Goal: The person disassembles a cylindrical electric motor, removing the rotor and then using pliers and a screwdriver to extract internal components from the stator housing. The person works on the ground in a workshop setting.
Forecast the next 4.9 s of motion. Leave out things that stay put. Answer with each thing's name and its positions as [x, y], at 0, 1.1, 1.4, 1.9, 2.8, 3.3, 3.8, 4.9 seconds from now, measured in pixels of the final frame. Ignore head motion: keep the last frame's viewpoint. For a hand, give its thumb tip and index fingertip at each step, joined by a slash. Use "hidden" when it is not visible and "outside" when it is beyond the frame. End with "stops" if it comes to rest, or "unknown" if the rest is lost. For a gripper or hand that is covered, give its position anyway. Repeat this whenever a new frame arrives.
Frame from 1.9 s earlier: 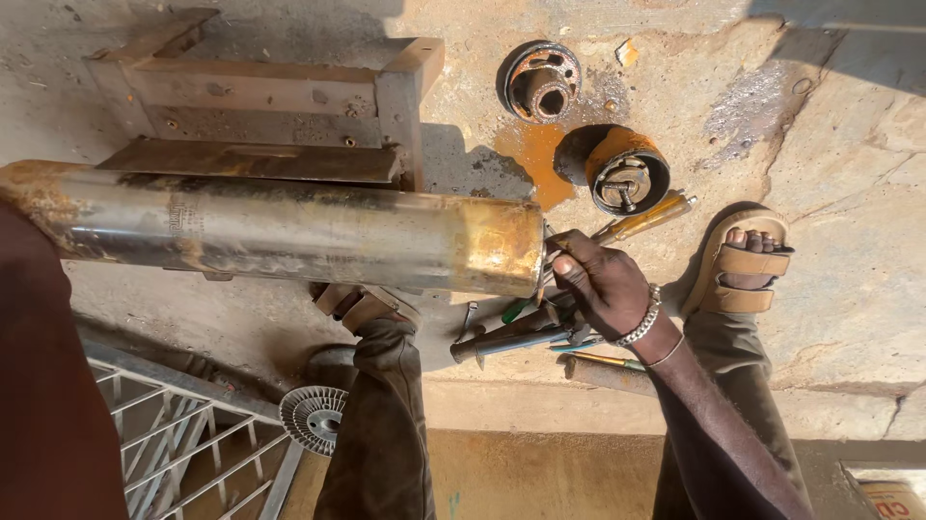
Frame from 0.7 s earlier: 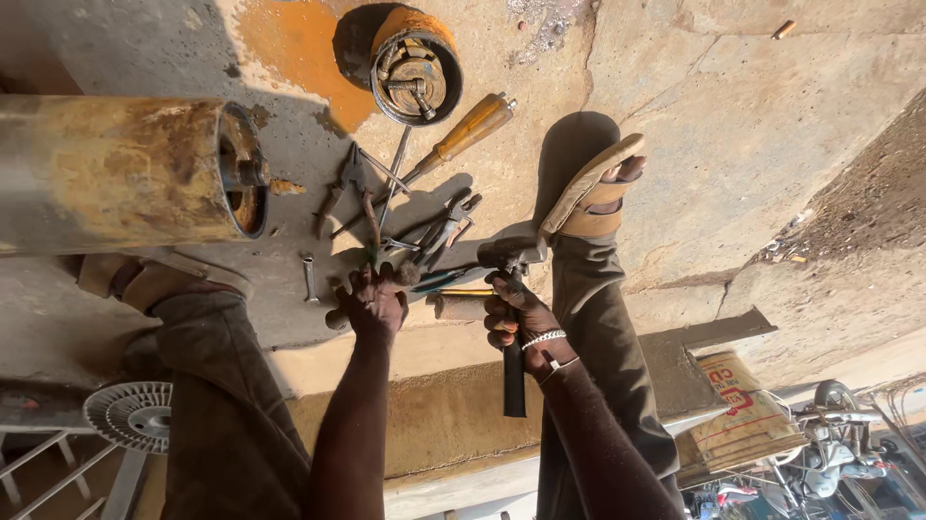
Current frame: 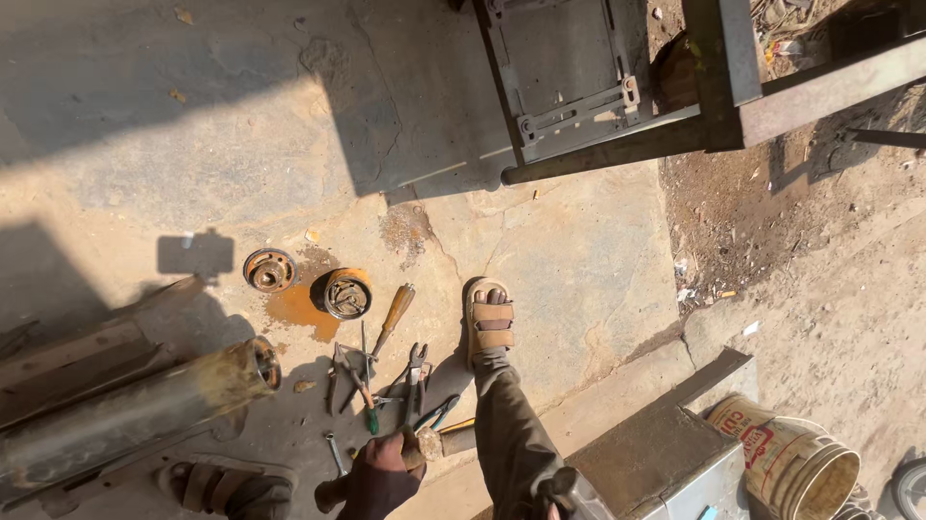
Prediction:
cylindrical steel motor housing: [137, 415] [137, 415] [137, 415] [137, 415] [137, 415] [137, 415] [137, 415] [96, 431]
metal-handled hammer: [567, 494] [575, 465] [610, 512] [559, 511] [527, 432] [503, 418] [515, 297] [419, 438]
rusty metal pipe: [369, 474] [455, 441] [400, 353] [342, 354] [367, 392] [456, 408] [500, 307] [402, 432]
left hand: [424, 460]/[410, 439] [491, 419]/[480, 406] [445, 340]/[439, 318] [386, 333]/[387, 316] [399, 377]/[404, 372] [463, 376]/[441, 381] [237, 444]/[152, 409] [221, 432]/[174, 355]
right hand: [552, 457]/[543, 466] [560, 431]/[560, 446] [592, 461]/[577, 471] [549, 490]/[536, 495] [498, 420]/[503, 421] [487, 423]/[485, 411] [492, 307]/[501, 304] [398, 445]/[413, 440]

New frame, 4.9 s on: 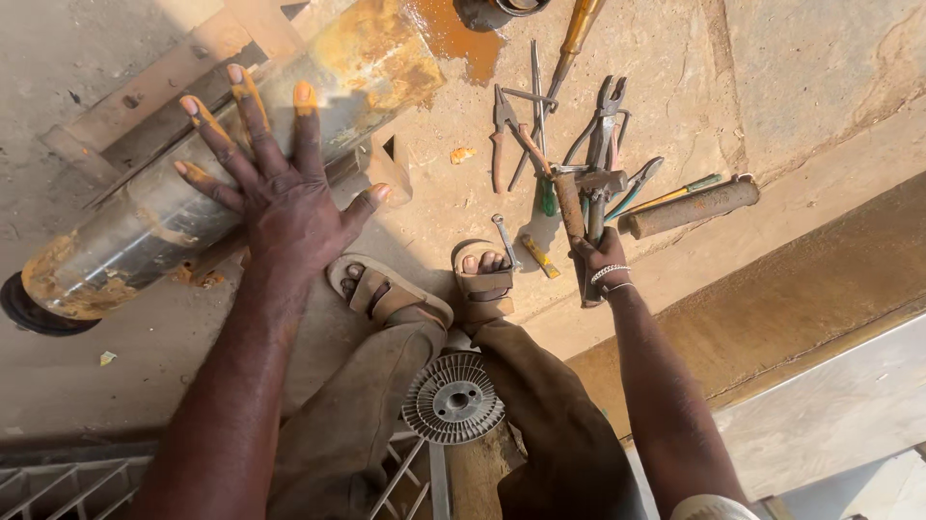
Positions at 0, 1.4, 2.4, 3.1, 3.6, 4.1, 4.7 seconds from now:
cylindrical steel motor housing: [239, 170] [254, 133] [227, 176] stops
black rotor with shaft: [32, 306] [82, 248] [79, 246] [91, 243] [76, 262] [65, 261] [66, 252]
left hand: [385, 197]/[301, 95] [107, 246]/[65, 226] [106, 223]/[53, 200] [74, 233]/[74, 203] [84, 229]/[51, 212] [38, 264]/[31, 246] [79, 202]/[89, 152]
right hand: [571, 232]/[586, 228] [187, 96]/[185, 35] [199, 130]/[204, 59] [200, 128]/[218, 64] [209, 120]/[220, 59] [201, 126]/[222, 61] [198, 125]/[221, 63]

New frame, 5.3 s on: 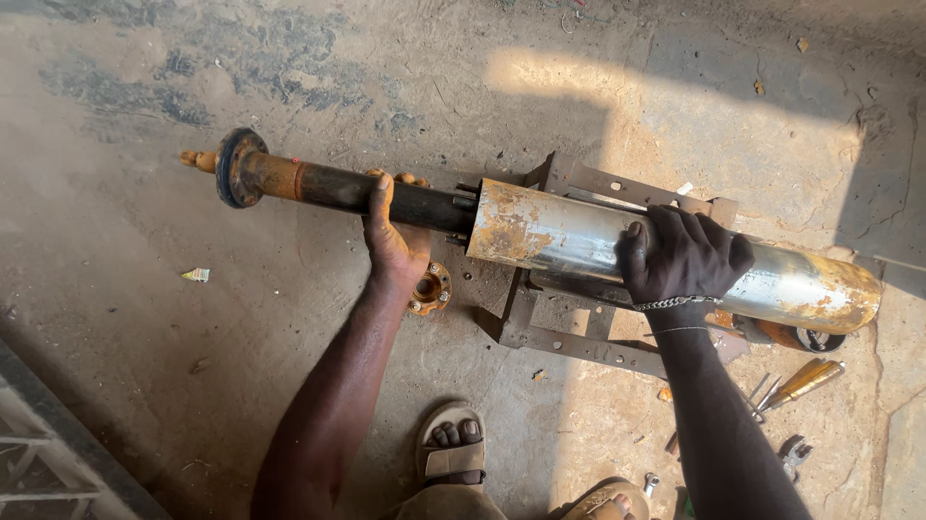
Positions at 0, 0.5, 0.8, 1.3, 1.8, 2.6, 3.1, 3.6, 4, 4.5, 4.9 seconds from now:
cylindrical steel motor housing: [668, 259] [673, 256] [669, 257] [672, 261] [670, 261] [652, 257] [655, 259] [660, 259] [643, 250] [626, 247] [631, 245]
black rotor with shaft: [340, 188] [340, 186] [336, 184] [322, 175] [210, 198] [313, 301] [346, 317] [354, 307] [391, 304] stops
left hand: [389, 186]/[387, 175] [438, 187]/[445, 182] [427, 190]/[430, 184] [386, 181]/[383, 175] [220, 179]/[222, 182] [337, 330]/[332, 323] [366, 334]/[352, 328] [367, 338]/[331, 318] [419, 209]/[391, 171] [424, 172]/[443, 170] [468, 163]/[460, 135]
right hand: [634, 224]/[652, 216] [634, 226]/[650, 215] [627, 223]/[647, 218] [628, 228]/[647, 218] [631, 229]/[645, 227] [635, 236]/[653, 237] [637, 231]/[651, 237] [622, 221]/[640, 222] [653, 212]/[685, 161] [794, 273]/[815, 274] [798, 282]/[779, 287]

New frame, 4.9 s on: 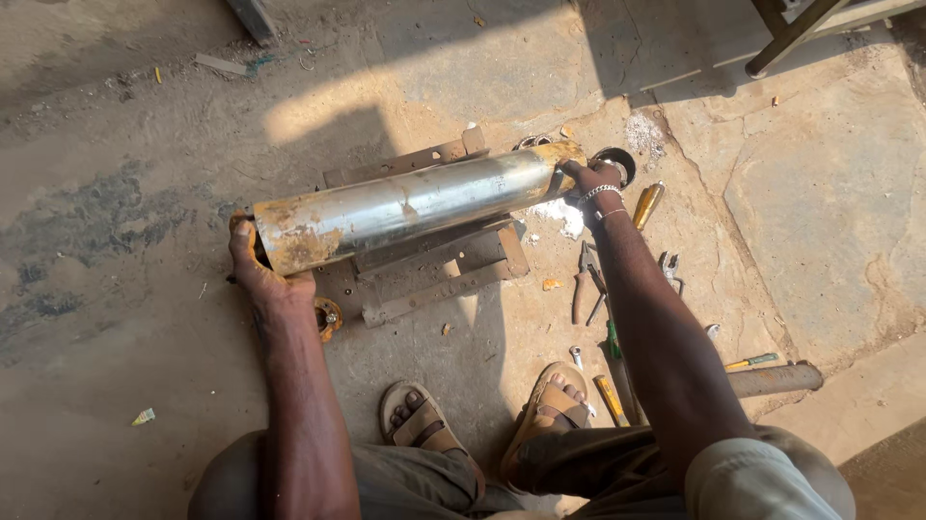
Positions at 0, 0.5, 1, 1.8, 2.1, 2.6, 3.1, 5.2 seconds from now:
cylindrical steel motor housing: [417, 205] [530, 325] [512, 356] [461, 347] [464, 313] [462, 307] [467, 299] hidden
left hand: [245, 227]/[246, 204] [531, 393]/[518, 308] [550, 410]/[508, 313] [476, 329]/[421, 138] [437, 262]/[423, 196] [439, 272]/[429, 211] [429, 245]/[456, 181] unknown
right hand: [568, 151]/[569, 160] [600, 311]/[564, 300] [511, 293]/[473, 295] [501, 269]/[490, 258] [561, 300]/[551, 231] [490, 283]/[486, 229] [482, 305]/[499, 227] [653, 327]/[656, 323]

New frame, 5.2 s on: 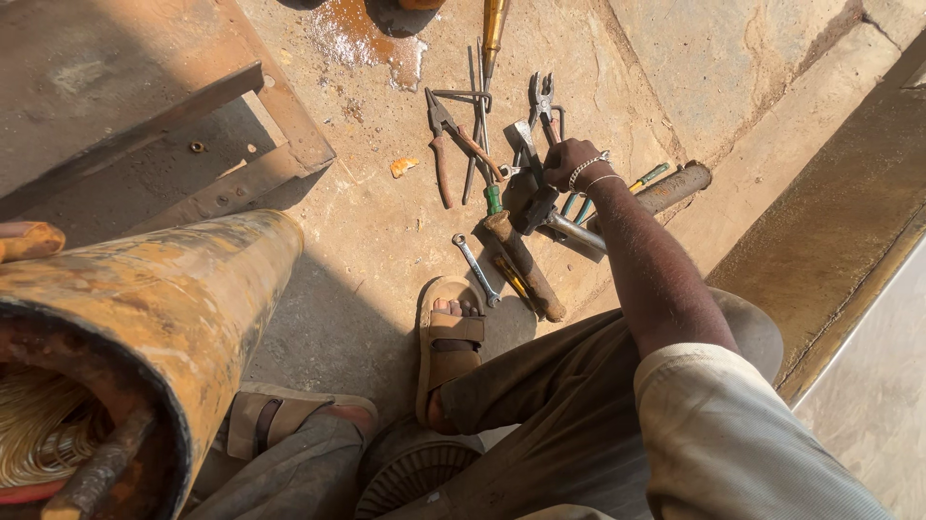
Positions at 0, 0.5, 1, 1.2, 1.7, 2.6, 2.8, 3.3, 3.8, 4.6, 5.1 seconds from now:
cylindrical steel motor housing: hidden hidden hidden [81, 378] [170, 286] [219, 238] [219, 238] [229, 239] [230, 227] [230, 237] [229, 248]
long flat chisel: [525, 152] [525, 152] [525, 152] [527, 150] [577, 66] hidden hidden hidden hidden hidden hidden
teal-handled pliers: [579, 207] [594, 173] [600, 175] [586, 188] stops
right hand: [540, 175]/[542, 168] [558, 232]/[569, 221] [548, 202]/[565, 188] [528, 161]/[539, 153] [560, 66]/[586, 49] unknown

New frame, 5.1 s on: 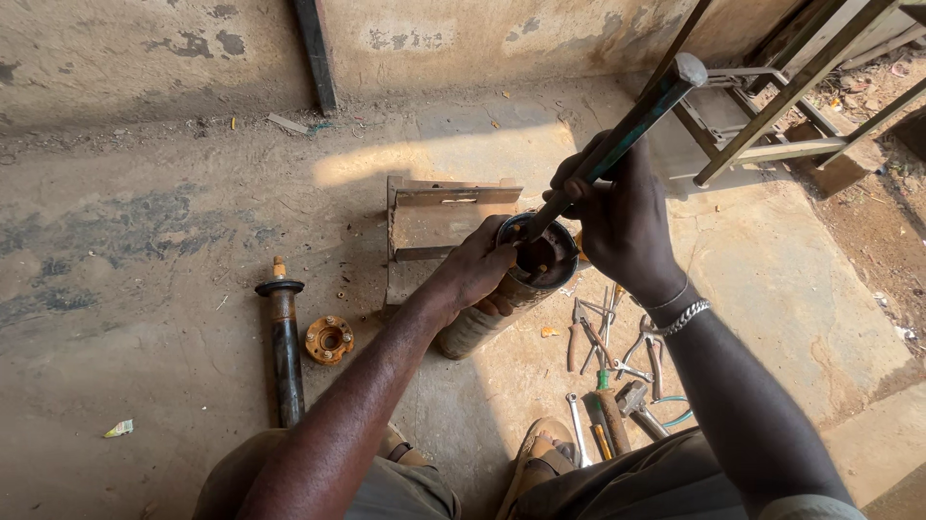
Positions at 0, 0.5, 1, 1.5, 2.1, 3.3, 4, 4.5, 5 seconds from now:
cylindrical steel motor housing: [512, 285] [511, 286] [510, 284] [511, 283] [518, 279] [504, 285] [509, 281] [514, 260] [527, 263]
long flat chisel: [611, 150] [652, 148] [669, 197] [713, 157] [737, 157] [625, 196] [731, 174] [552, 376] [562, 373]
left hand: [509, 251]/[515, 226] [509, 252]/[515, 228] [508, 251]/[510, 229] [511, 251]/[513, 229] [511, 251]/[513, 228] [495, 225]/[509, 220] [483, 225]/[489, 217] [554, 263]/[501, 229] [546, 276]/[503, 212]
right hand: [582, 163]/[608, 126] [606, 182]/[628, 148] [614, 224]/[634, 191] [645, 197]/[668, 162] [663, 166]/[691, 137] [558, 222]/[578, 193] [661, 185]/[692, 163] [544, 367]/[559, 357] [586, 369]/[600, 345]

